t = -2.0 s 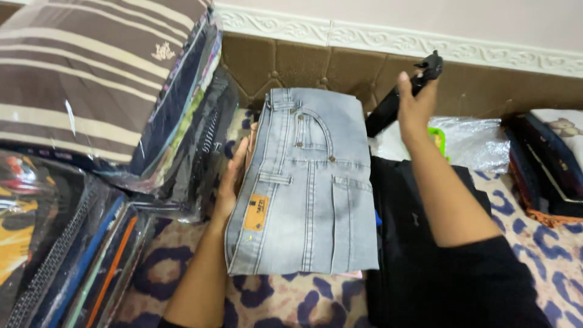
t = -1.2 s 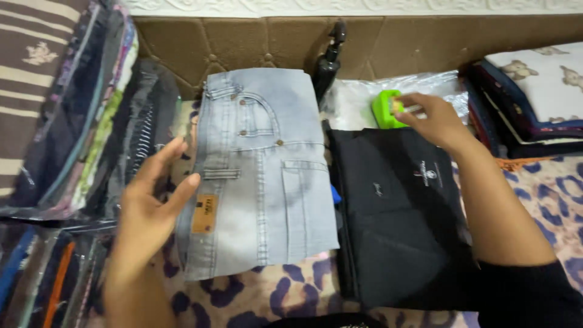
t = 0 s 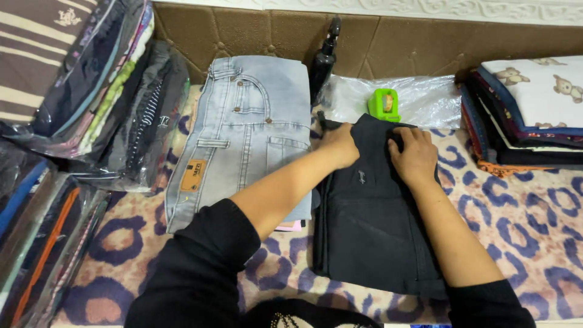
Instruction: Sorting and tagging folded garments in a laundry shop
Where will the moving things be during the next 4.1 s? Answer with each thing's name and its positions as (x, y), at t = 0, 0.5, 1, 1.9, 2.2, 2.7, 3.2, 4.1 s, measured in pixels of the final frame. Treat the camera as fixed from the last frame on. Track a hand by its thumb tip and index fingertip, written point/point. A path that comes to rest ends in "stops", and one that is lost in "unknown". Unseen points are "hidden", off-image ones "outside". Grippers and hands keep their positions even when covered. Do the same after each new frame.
folded black trousers with white label: (375, 205) (379, 206) (379, 206) (441, 111) (306, 100) (244, 150) (243, 148) (259, 156)
left hand: (353, 151)/(348, 131) (346, 137)/(341, 129) (367, 166)/(341, 153) (434, 41)/(429, 23) (270, 8)/(277, 12) (220, 116)/(208, 98) (217, 119)/(202, 100) (258, 94)/(247, 75)
right hand: (389, 142)/(396, 133) (395, 143)/(401, 132) (402, 136)/(410, 124) (507, 147)/(470, 110) (393, 127)/(393, 85) (298, 149)/(300, 134) (297, 152)/(299, 137) (262, 96)/(275, 76)

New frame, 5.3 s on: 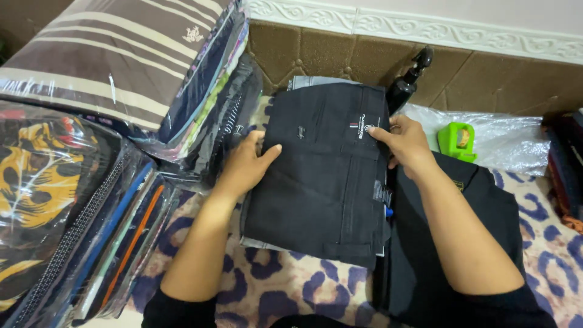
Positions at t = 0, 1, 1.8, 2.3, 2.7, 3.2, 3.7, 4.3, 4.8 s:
black spray bottle: (404, 87) (404, 87) (404, 87) (404, 87) (414, 87) (410, 235) (417, 132) (402, 71) (405, 75)
left hand: (281, 150)/(267, 139) (318, 101)/(284, 55) (364, 211)/(345, 152) (286, 119)/(284, 98) (274, 116)/(277, 99) (256, 108)/(273, 100) (258, 106)/(273, 96) (267, 109)/(277, 96) (297, 131)/(290, 94)
right hand: (372, 130)/(384, 127) (382, 76)/(410, 34) (336, 113)/(348, 92) (396, 79)/(443, 58) (416, 71)/(470, 60) (403, 221)/(385, 191) (425, 103)/(438, 92) (388, 69)/(417, 48) (511, 178)/(518, 171)

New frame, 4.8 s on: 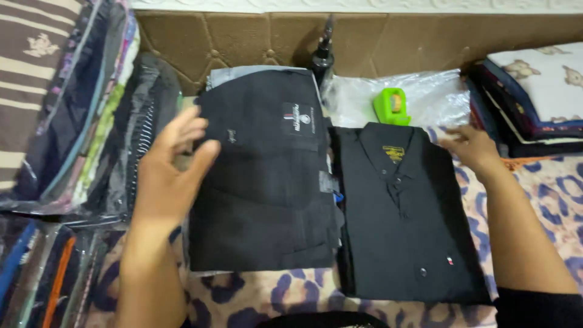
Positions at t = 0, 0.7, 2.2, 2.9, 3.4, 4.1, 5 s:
folded black button-up shirt: (405, 214) (392, 209) (406, 220) (465, 169) (351, 116) (273, 166) (270, 174)
left hand: (213, 151)/(194, 111) (333, 148)/(326, 128) (354, 155)/(349, 150) (442, 113)/(421, 95) unknown
right hand: (442, 143)/(447, 135) (429, 161)/(440, 152) (475, 176)/(480, 168) (540, 158)/(536, 151) (499, 29)/(510, 33) (320, 127)/(319, 114) (342, 206)/(337, 183)

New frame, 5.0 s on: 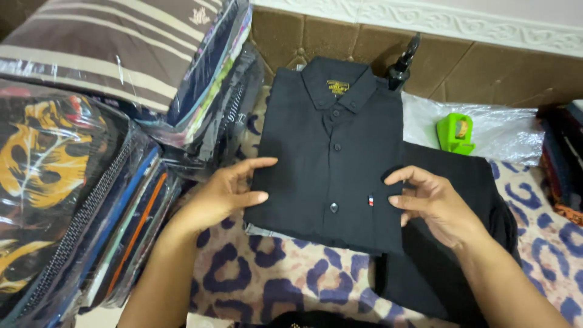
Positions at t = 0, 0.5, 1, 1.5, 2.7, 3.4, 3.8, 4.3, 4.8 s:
black spray bottle: (398, 73) (398, 73) (398, 73) (398, 73) (398, 73) (400, 67) (423, 78) (422, 235) (431, 118)
left hand: (267, 200)/(271, 157) (345, 85)/(328, 57) (328, 154)/(328, 114) (287, 226)/(324, 199) (358, 196)/(320, 134) (247, 101)/(258, 88) (259, 106)/(275, 91) (250, 104)/(274, 91) (254, 100)/(273, 86)
right hand: (391, 199)/(390, 177) (350, 72)/(360, 52) (344, 86)/(355, 68) (351, 89)/(376, 81) (314, 92)/(318, 69) (387, 65)/(430, 43) (437, 55)/(478, 40) (408, 208)/(390, 190) (437, 91)/(454, 74)

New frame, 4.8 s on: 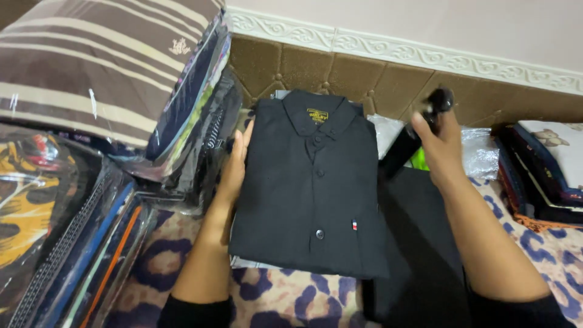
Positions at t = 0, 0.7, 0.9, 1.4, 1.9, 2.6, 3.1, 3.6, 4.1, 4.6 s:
black spray bottle: (408, 141) (383, 94) stops
folded black jeans: (421, 246) (421, 246) (421, 246) (432, 242) (430, 239) (470, 238) (567, 204) (520, 175) (315, 186) (320, 175)
left hand: (240, 129)/(258, 114) (243, 131)/(253, 114) (270, 159)/(270, 128) (400, 297)/(375, 244) (409, 262)/(370, 239) (462, 229)/(431, 209) (469, 234)/(470, 230) (423, 222)/(418, 192) (259, 196)/(237, 176) (251, 190)/(234, 168)
right hand: (413, 118)/(425, 102) (402, 123)/(415, 102) (467, 180)/(472, 167) (463, 201)/(471, 204) (463, 212)/(474, 200) (436, 180)/(435, 139) unknown

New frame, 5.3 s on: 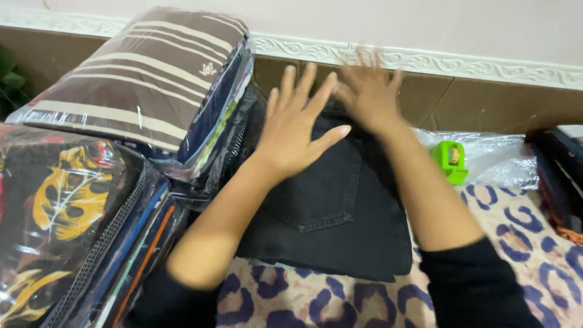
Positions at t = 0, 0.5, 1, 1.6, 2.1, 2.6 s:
black spray bottle: (393, 96) (393, 96) (408, 104) (443, 264) (427, 163) (396, 95)
left hand: (343, 137)/(328, 84) (279, 124)/(279, 98) (253, 149)/(263, 130) (242, 149)/(269, 136) (238, 144)/(266, 127) (241, 144)/(265, 127)
right hand: (338, 95)/(342, 63) (380, 81)/(399, 61) (411, 90)/(454, 78) (435, 249)/(415, 235) (434, 142)/(434, 132) (384, 94)/(405, 79)

